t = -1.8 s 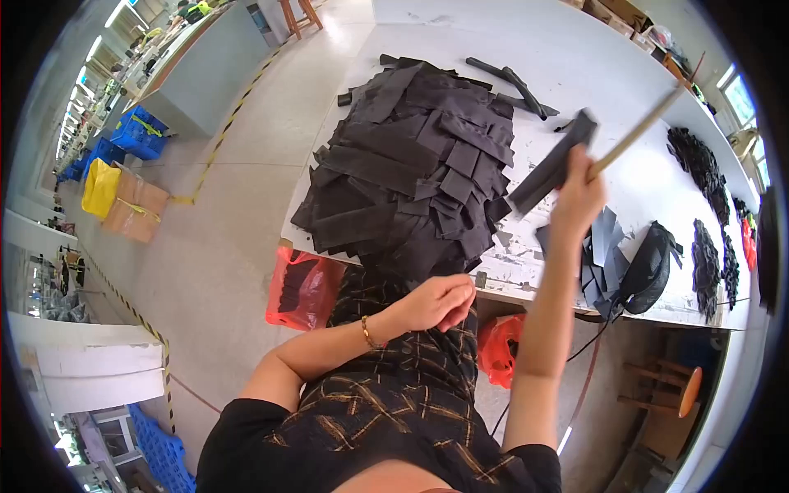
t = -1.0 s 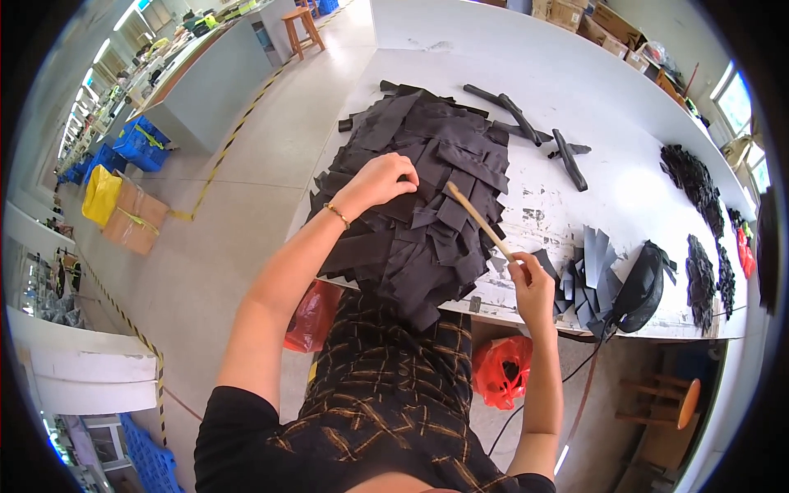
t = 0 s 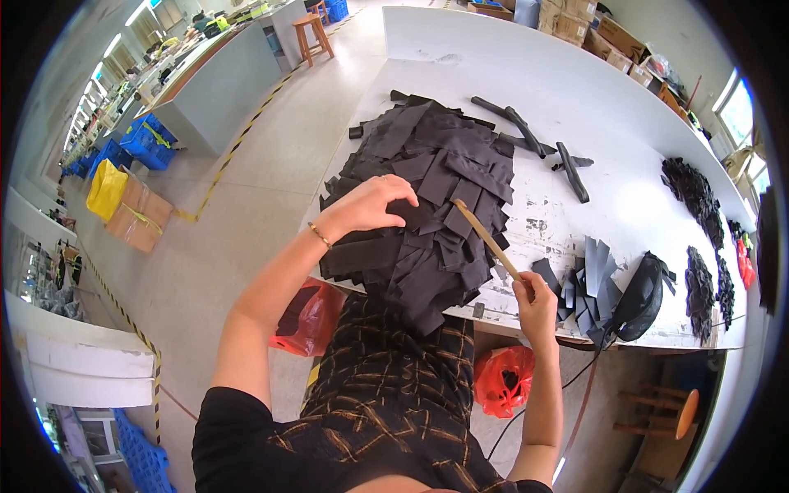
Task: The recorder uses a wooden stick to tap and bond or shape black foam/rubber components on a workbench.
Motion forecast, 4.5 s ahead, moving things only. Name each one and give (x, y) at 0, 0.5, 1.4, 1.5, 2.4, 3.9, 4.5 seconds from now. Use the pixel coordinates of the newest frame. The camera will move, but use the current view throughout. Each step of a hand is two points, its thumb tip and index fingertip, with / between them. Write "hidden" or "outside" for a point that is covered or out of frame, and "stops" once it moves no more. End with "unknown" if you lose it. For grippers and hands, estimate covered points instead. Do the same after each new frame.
wooden stick: (488, 242) (465, 245) hidden hidden (400, 301) (531, 184) (462, 232)
black fabric sleeve: (407, 214) (402, 200) (398, 235) (398, 243) (362, 242) (517, 175) (517, 175)
left hand: (404, 220)/(409, 207) (399, 201)/(399, 195) (351, 212)/(355, 181) (375, 225)/(392, 216) (343, 200)/(353, 203) (412, 200)/(412, 191) (413, 204)/(415, 199)
right hand: (519, 281)/(523, 276) (514, 282)/(514, 275) (439, 286)/(437, 270) (427, 285)/(422, 274) (416, 349)/(414, 351) (558, 211)/(551, 208) (497, 255)/(492, 240)

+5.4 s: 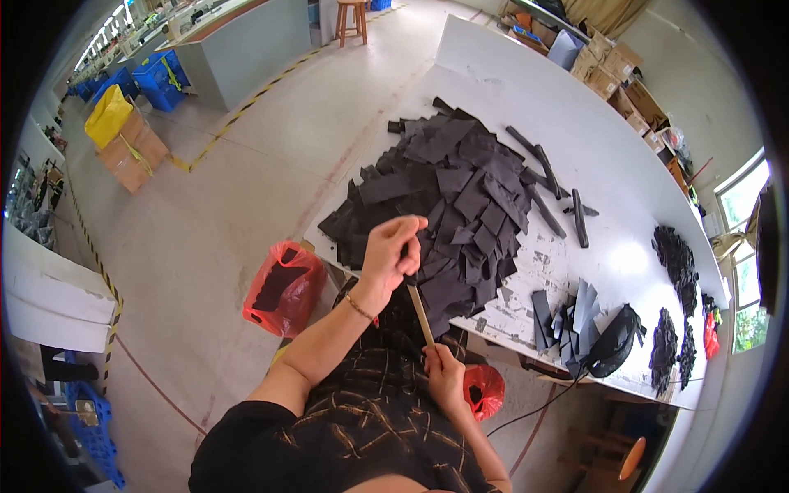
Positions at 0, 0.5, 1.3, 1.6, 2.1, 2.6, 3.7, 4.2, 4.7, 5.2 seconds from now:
wooden stick: (419, 311) (537, 262) (682, 288) (651, 204) (515, 257) (492, 260) (481, 263) (466, 274) (384, 207) (419, 315)
black fabric sleeve: (408, 263) (442, 269) (565, 279) (583, 209) (549, 222) stops
black fabric sleeve: hidden hidden hidden hidden (410, 210) (408, 206) (405, 215) (424, 240) (404, 251) (404, 267)
left hand: (415, 216)/(426, 226) (418, 206)/(432, 213) (472, 355)/(464, 373) (466, 241)/(459, 238) (404, 186)/(399, 178) (384, 191)/(379, 188) (399, 213)/(397, 210) (421, 242)/(424, 237) (422, 245)/(441, 252) (403, 218)/(413, 230)
right hand: (430, 352)/(427, 351) (463, 277)/(470, 267) (631, 251)/(618, 259) (618, 230)/(619, 230) (525, 302)/(523, 300) (518, 304)/(518, 297) (520, 309)/(523, 301) (501, 303)/(503, 292) (433, 308)/(430, 299) (423, 346)/(417, 348)

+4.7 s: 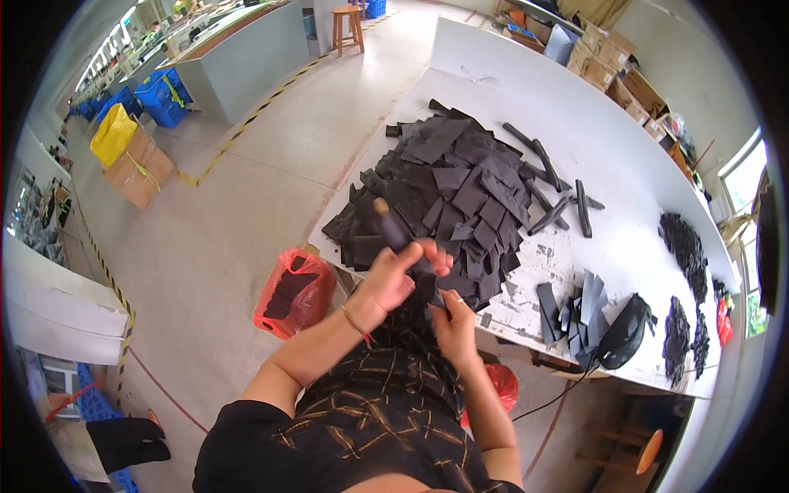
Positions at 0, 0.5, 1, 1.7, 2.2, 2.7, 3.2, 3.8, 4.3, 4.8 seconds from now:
wooden stick: (383, 208) (424, 313) (468, 265) (656, 314) (586, 284) (533, 263) (542, 289) (554, 262) (487, 180) (457, 181)
black fabric sleeve: (407, 250) (408, 267) (445, 257) (539, 332) (626, 147) (552, 134) stops
black fabric sleeve: hidden hidden hidden hidden hidden (516, 200) (494, 192) (520, 222) (506, 216) (463, 226)
left hand: (419, 241)/(439, 247) (401, 217)/(412, 228) (425, 185)/(437, 195) (528, 331)/(510, 349) (482, 331)/(477, 328) (489, 213)/(485, 210) (510, 222)/(510, 217) (511, 222)/(514, 217) (530, 262)/(548, 245) (473, 214)/(480, 221)
right hand: (437, 304)/(433, 295) (429, 344)/(424, 345) (470, 297)/(474, 300) (599, 298)/(581, 305) (648, 193)/(643, 189) (553, 303)/(549, 300) (559, 328)/(559, 324) (578, 305)/(581, 294) (517, 285)/(517, 274) (468, 287)/(470, 278)

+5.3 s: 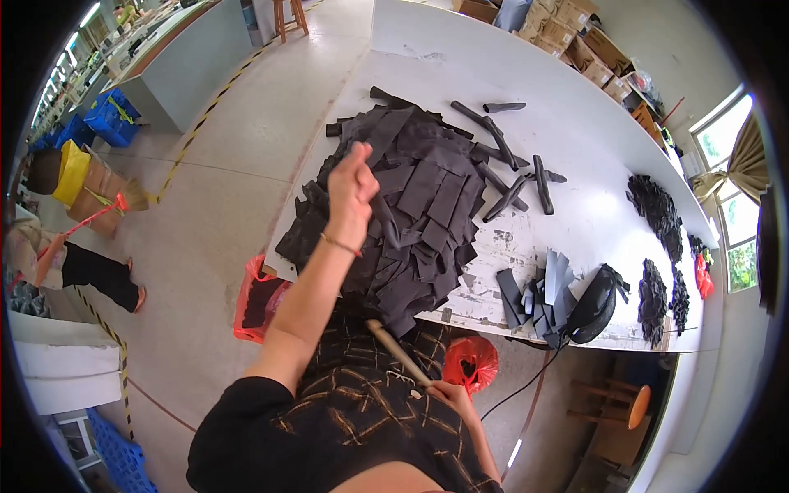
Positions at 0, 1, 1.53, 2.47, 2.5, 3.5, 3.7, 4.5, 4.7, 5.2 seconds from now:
wooden stick: (399, 354) (635, 215) (493, 178) (485, 220) (485, 221) (418, 277) (387, 322) (436, 254) (440, 259) (433, 151)
black fabric sleeve: (382, 216) (518, 267) (498, 111) stops
black fabric sleeve: hidden hidden (402, 120) (427, 184) (440, 191) (410, 218) (354, 191) (409, 181) (424, 198) (438, 214)
left hand: (365, 145)/(378, 152) (473, 292)/(464, 310) (408, 115)/(396, 114) (426, 185)/(425, 178) (431, 189)/(430, 182) (413, 198)/(421, 210) (329, 124)/(349, 143) (389, 145)/(401, 154) (422, 166)/(427, 178) (441, 255)/(447, 257)
right hand: (431, 379)/(429, 371) (572, 230)/(561, 233) (512, 218)/(512, 213) (526, 255)/(526, 243) (523, 255)/(522, 243) (414, 299)/(411, 296) (406, 360)/(402, 365) (453, 306)/(452, 296) (451, 296)/(451, 287) (444, 270)/(443, 268)

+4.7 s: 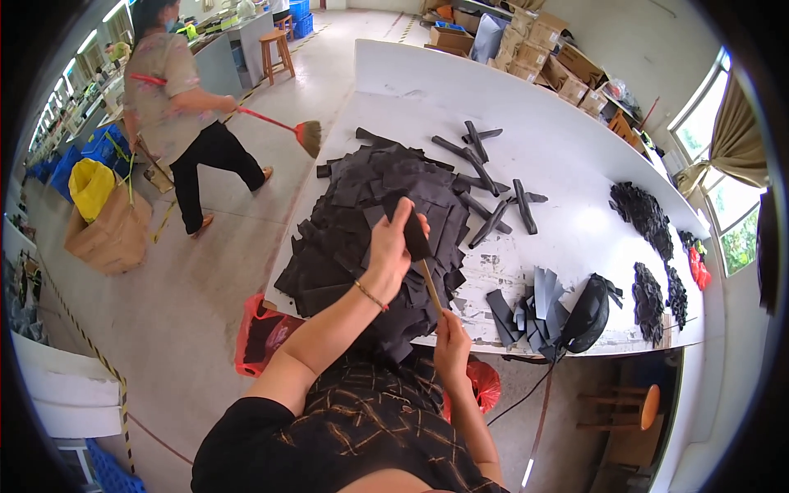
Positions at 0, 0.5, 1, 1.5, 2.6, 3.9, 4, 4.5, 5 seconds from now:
wooden stick: (430, 286) (416, 186) (422, 195) (409, 332) (608, 261) (495, 236) (493, 239) (456, 270) (421, 297)
black fabric sleeve: (411, 229) (424, 243) (419, 247) (390, 240) (503, 283) (491, 168) stops
black fabric sleeve: hidden hidden hidden hidden hidden (438, 206) (442, 211) (416, 236) (407, 243)
left hand: (406, 200)/(412, 211) (430, 281)/(436, 283) (424, 240)/(434, 246) (379, 196)/(385, 203) (476, 306)/(474, 323) (446, 197)/(448, 193) (448, 202)/(450, 198) (428, 208)/(434, 209) (404, 214)/(411, 227)
right hand: (443, 319)/(443, 310) (434, 295)/(432, 293) (425, 298)/(426, 293) (419, 379)/(418, 382) (541, 249)/(528, 260) (527, 268)/(528, 263) (522, 266)/(522, 260) (448, 281)/(447, 266) (427, 322)/(428, 327)

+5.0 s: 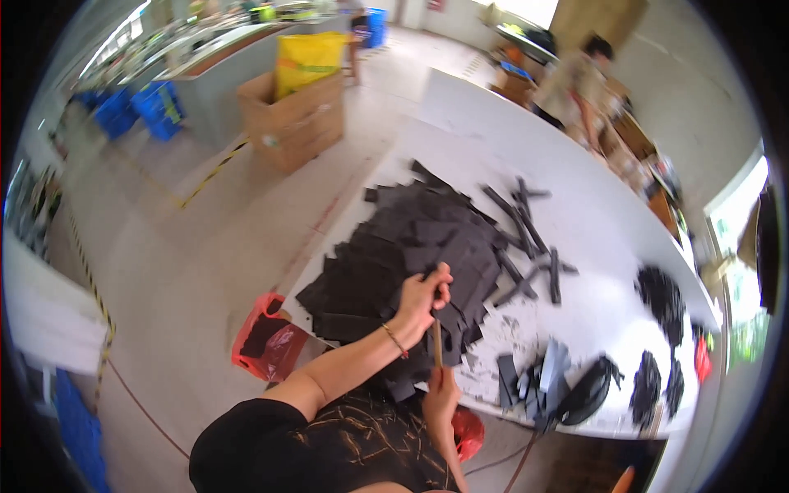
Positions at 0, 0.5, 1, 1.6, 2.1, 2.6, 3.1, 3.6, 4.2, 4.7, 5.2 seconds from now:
wooden stick: (436, 345) (520, 312) (552, 272) (529, 281) (516, 286) (530, 295) (527, 324) (480, 346) (427, 366) (428, 347) (480, 321)
black fabric sleeve: (436, 290) (486, 316) (498, 312) (594, 261) (541, 254) stops
black fabric sleeve: hidden hidden hidden hidden (438, 269) (459, 265) (482, 291) (437, 303) (428, 314) (428, 282) (448, 315)
left hand: (443, 263)/(447, 277) (451, 247)/(460, 264) (481, 339)/(477, 349) (437, 374)/(430, 389) (455, 232)/(444, 230) (474, 248)/(469, 244) (482, 286)/(479, 280) (444, 283)/(446, 255) (439, 282)/(447, 293) (430, 271)/(443, 285) (426, 253)/(436, 265)
right hand: (436, 370)/(436, 375) (476, 346)/(492, 346) (509, 310)/(507, 313) (645, 261)/(642, 257) (527, 327)/(527, 325) (550, 339)/(552, 332) (559, 362)/(560, 355) (455, 349)/(451, 334) (424, 401)/(423, 401) (427, 380)/(424, 385) (448, 360)/(477, 343)

